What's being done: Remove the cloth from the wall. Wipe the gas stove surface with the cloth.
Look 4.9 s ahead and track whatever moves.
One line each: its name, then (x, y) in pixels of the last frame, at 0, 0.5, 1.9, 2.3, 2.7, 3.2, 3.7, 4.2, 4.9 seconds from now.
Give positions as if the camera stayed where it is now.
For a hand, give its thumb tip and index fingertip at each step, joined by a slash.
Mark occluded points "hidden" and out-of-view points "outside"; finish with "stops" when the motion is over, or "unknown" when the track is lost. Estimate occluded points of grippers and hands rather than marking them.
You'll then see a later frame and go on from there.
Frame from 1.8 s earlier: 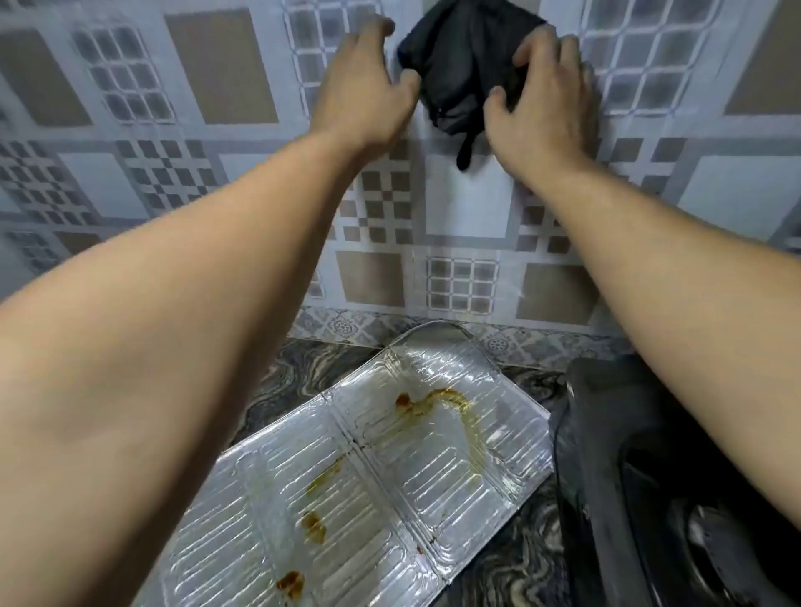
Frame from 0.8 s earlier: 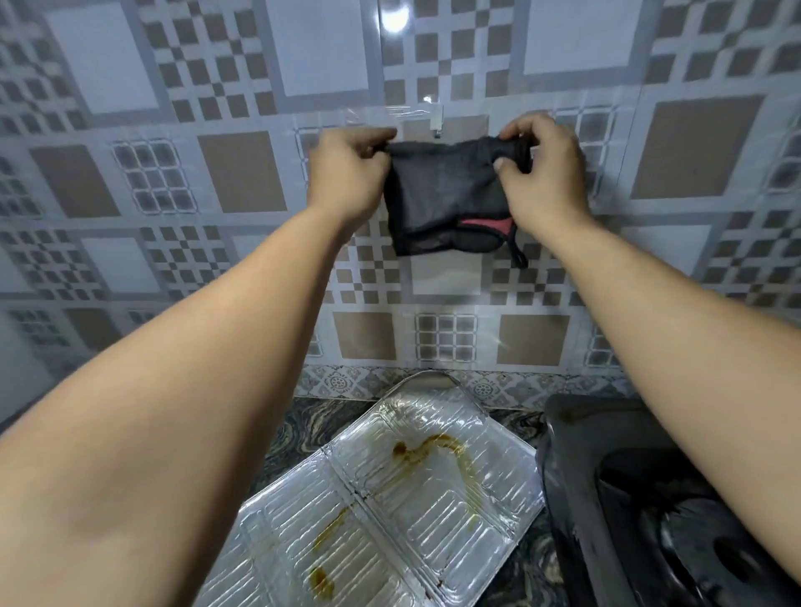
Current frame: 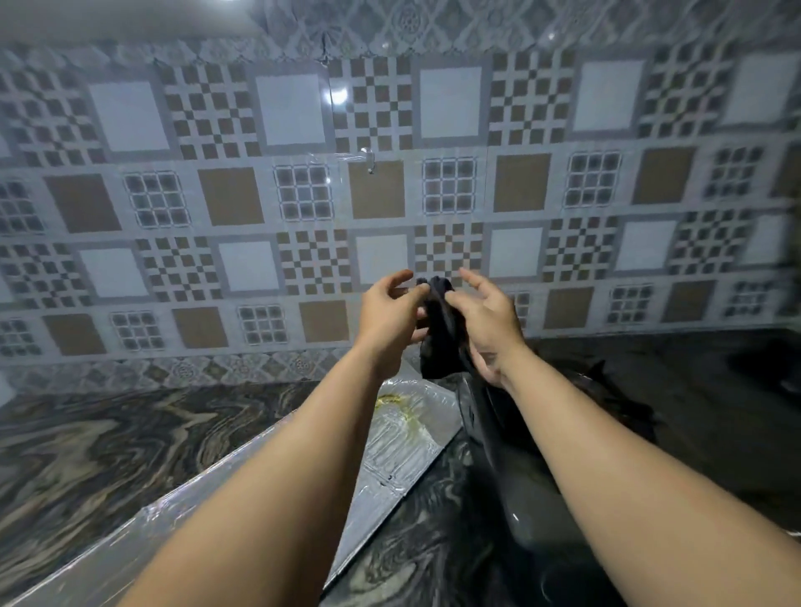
black cloth with red patch: (442, 332) (495, 328) (467, 351) (480, 349) (497, 343) (498, 342) (477, 345) (506, 336) (585, 340)
left hand: (428, 291)/(415, 275) (482, 293)/(465, 272) (478, 369)/(462, 353) (478, 367)/(458, 348) (488, 355)/(468, 336) (501, 352)/(455, 320) (513, 357)/(445, 319) (512, 356)/(470, 325) (525, 352)/(480, 326)
right hand: (446, 294)/(457, 270) (490, 301)/(498, 261) (463, 352)/(453, 332) (474, 347)/(473, 327) (487, 343)/(491, 327) (491, 344)/(493, 326) (467, 345)/(464, 327) (502, 336)/(503, 325) (585, 337)/(587, 319)

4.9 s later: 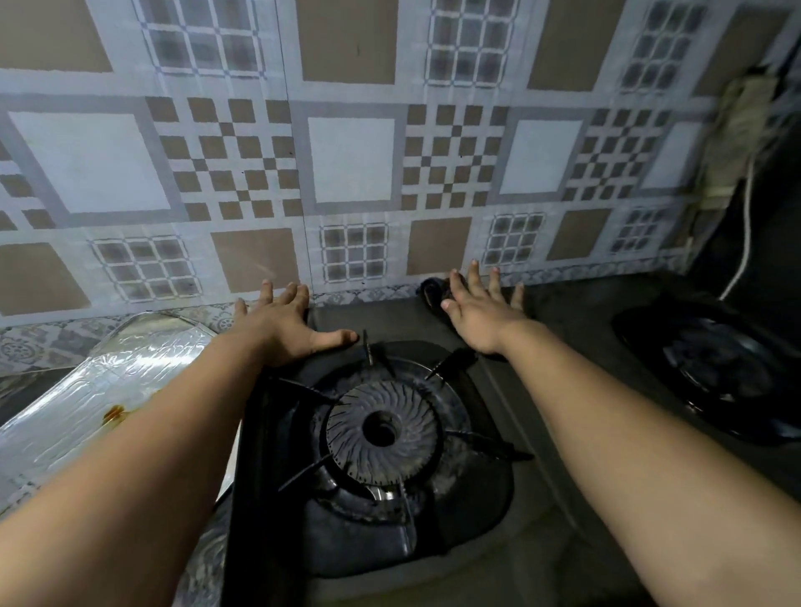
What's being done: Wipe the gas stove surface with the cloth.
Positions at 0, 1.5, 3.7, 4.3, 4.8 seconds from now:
black cloth with red patch: (448, 303) (565, 282) hidden (568, 279) (513, 322)
left hand: (354, 332)/(306, 283) (385, 327)/(340, 293) (500, 318)/(477, 283) (499, 311)/(477, 280) (471, 300)/(470, 279)
right hand: (446, 299)/(453, 271) (561, 275)/(563, 259) (611, 280)/(661, 262) (564, 283)/(576, 257) (495, 312)/(494, 282)

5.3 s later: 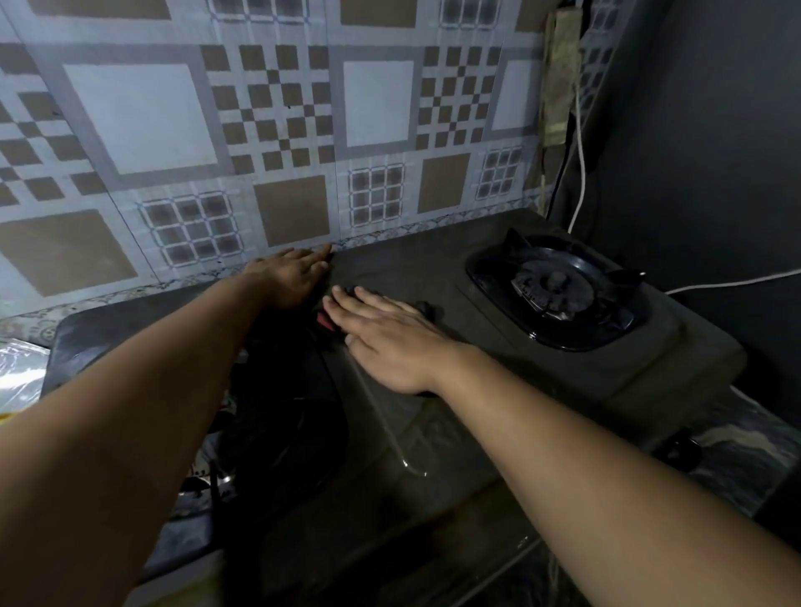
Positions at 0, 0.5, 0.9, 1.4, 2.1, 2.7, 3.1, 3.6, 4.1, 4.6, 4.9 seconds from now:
black cloth with red patch: (369, 323) (431, 278) (443, 299) (379, 347) (461, 383) (517, 376) (514, 371) (537, 403) (664, 372) (685, 321) (674, 300)
left hand: (325, 263)/(326, 242) (327, 262)/(326, 242) (345, 271)/(330, 243) (341, 273)/(328, 245) (340, 273)/(328, 246) (342, 275)/(330, 247) (405, 295)/(393, 253) (510, 323)/(498, 284) (518, 333)/(492, 289) stops
right hand: (348, 329)/(326, 291) (424, 280)/(422, 249) (426, 306)/(441, 269) (355, 353)/(351, 306) (434, 401)/(438, 337) (482, 375)/(515, 328) (490, 373)/(511, 331) (524, 417)/(521, 353) (660, 386)/(639, 330) (692, 318)/(677, 289) (679, 282)/(659, 271)

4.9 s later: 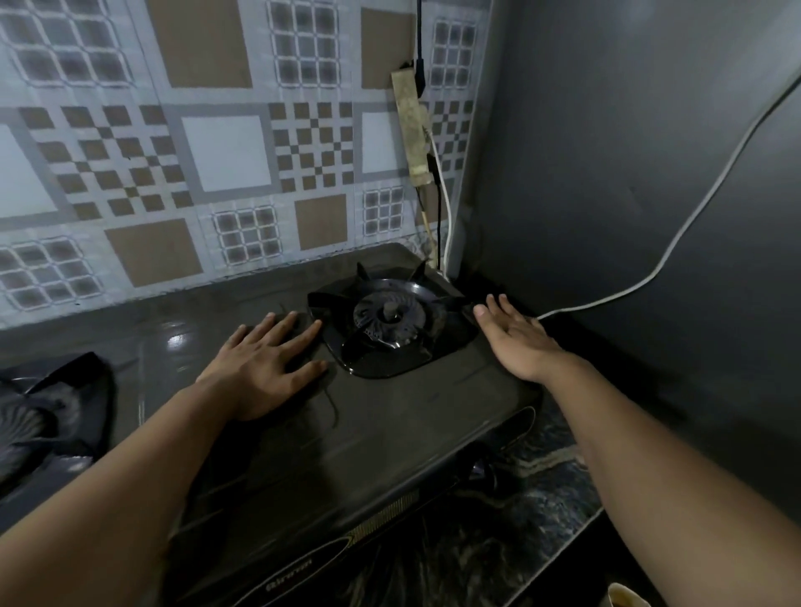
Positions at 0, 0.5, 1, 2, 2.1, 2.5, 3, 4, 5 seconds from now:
black cloth with red patch: (488, 320) (464, 286) (427, 261) (471, 299) (479, 304) (519, 341) (460, 400) (358, 428) (174, 513)
left hand: (323, 362)/(322, 319) (328, 354)/(328, 314) (330, 352)/(327, 308) (325, 354)/(325, 312) (325, 355)/(324, 313) (329, 354)/(325, 311) (326, 359)/(318, 317) (229, 371)/(233, 323) outside
right hand: (476, 304)/(486, 294) (468, 254)/(448, 272) (422, 249)/(419, 241) (457, 288)/(444, 274) (469, 297)/(454, 282) (510, 334)/(502, 311) (412, 402)/(396, 359) (342, 416)/(363, 360) (141, 510)/(184, 423)

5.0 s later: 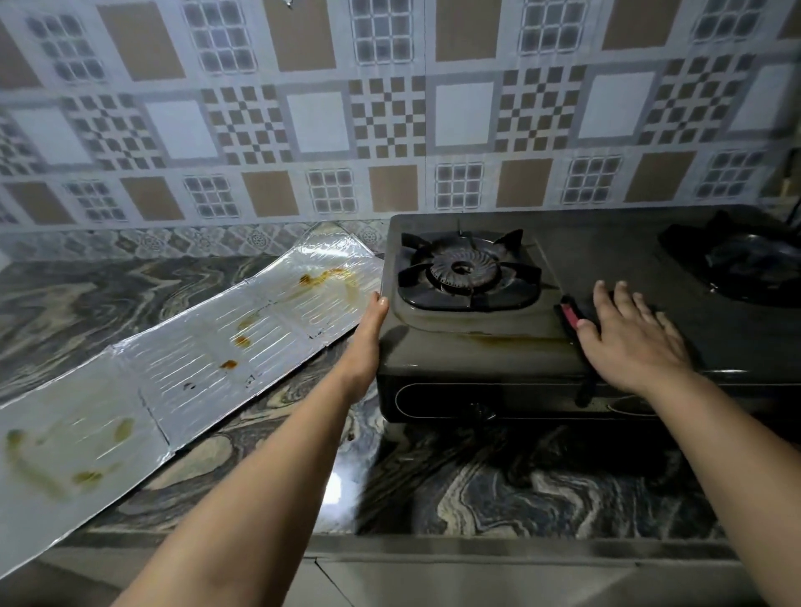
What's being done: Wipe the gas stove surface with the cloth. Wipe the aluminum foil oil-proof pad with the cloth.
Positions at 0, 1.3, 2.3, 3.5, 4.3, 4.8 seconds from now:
black cloth with red patch: (588, 332) (407, 343) (462, 344) (545, 338) (221, 376) (22, 461)
left hand: (396, 295)/(402, 300) (410, 379)/(373, 290) (402, 385)/(376, 289) (401, 364)/(375, 302) (109, 426)/(75, 395) outside
right hand: (581, 317)/(602, 281) (404, 337)/(415, 302) (455, 341)/(466, 311) (543, 323)/(568, 300) (215, 368)/(221, 333) outside/(45, 418)

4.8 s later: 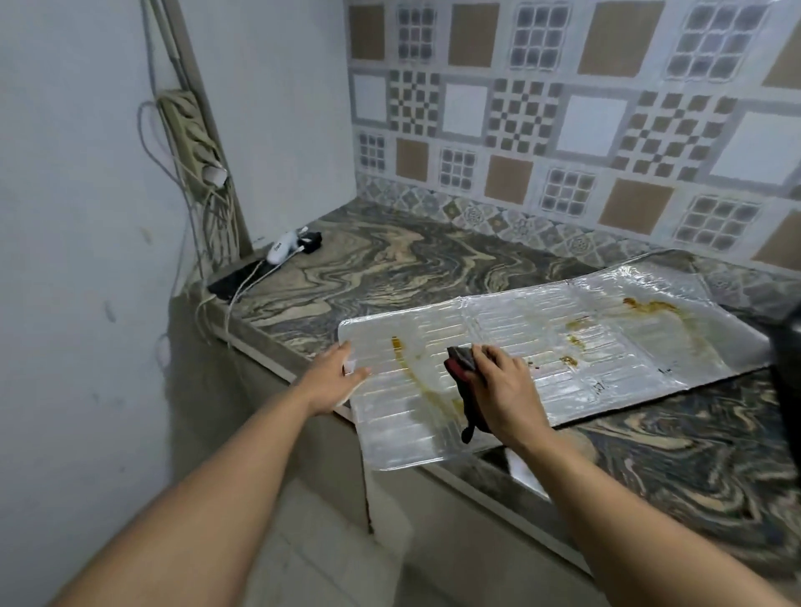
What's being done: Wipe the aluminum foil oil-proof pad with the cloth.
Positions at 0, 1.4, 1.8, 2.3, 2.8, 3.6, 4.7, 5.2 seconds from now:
black cloth with red patch: (468, 382) (377, 346) (378, 343) (391, 336) (466, 327) (448, 346) (466, 378) (503, 396)
left hand: (373, 368)/(353, 341) (365, 339)/(357, 319) stops
right hand: (465, 366)/(470, 351) (374, 336)/(373, 316) (366, 332)/(366, 311) (385, 321)/(385, 303) (461, 313)/(465, 297) (443, 336)/(460, 321) (464, 370)/(463, 347) (498, 392)/(516, 367)

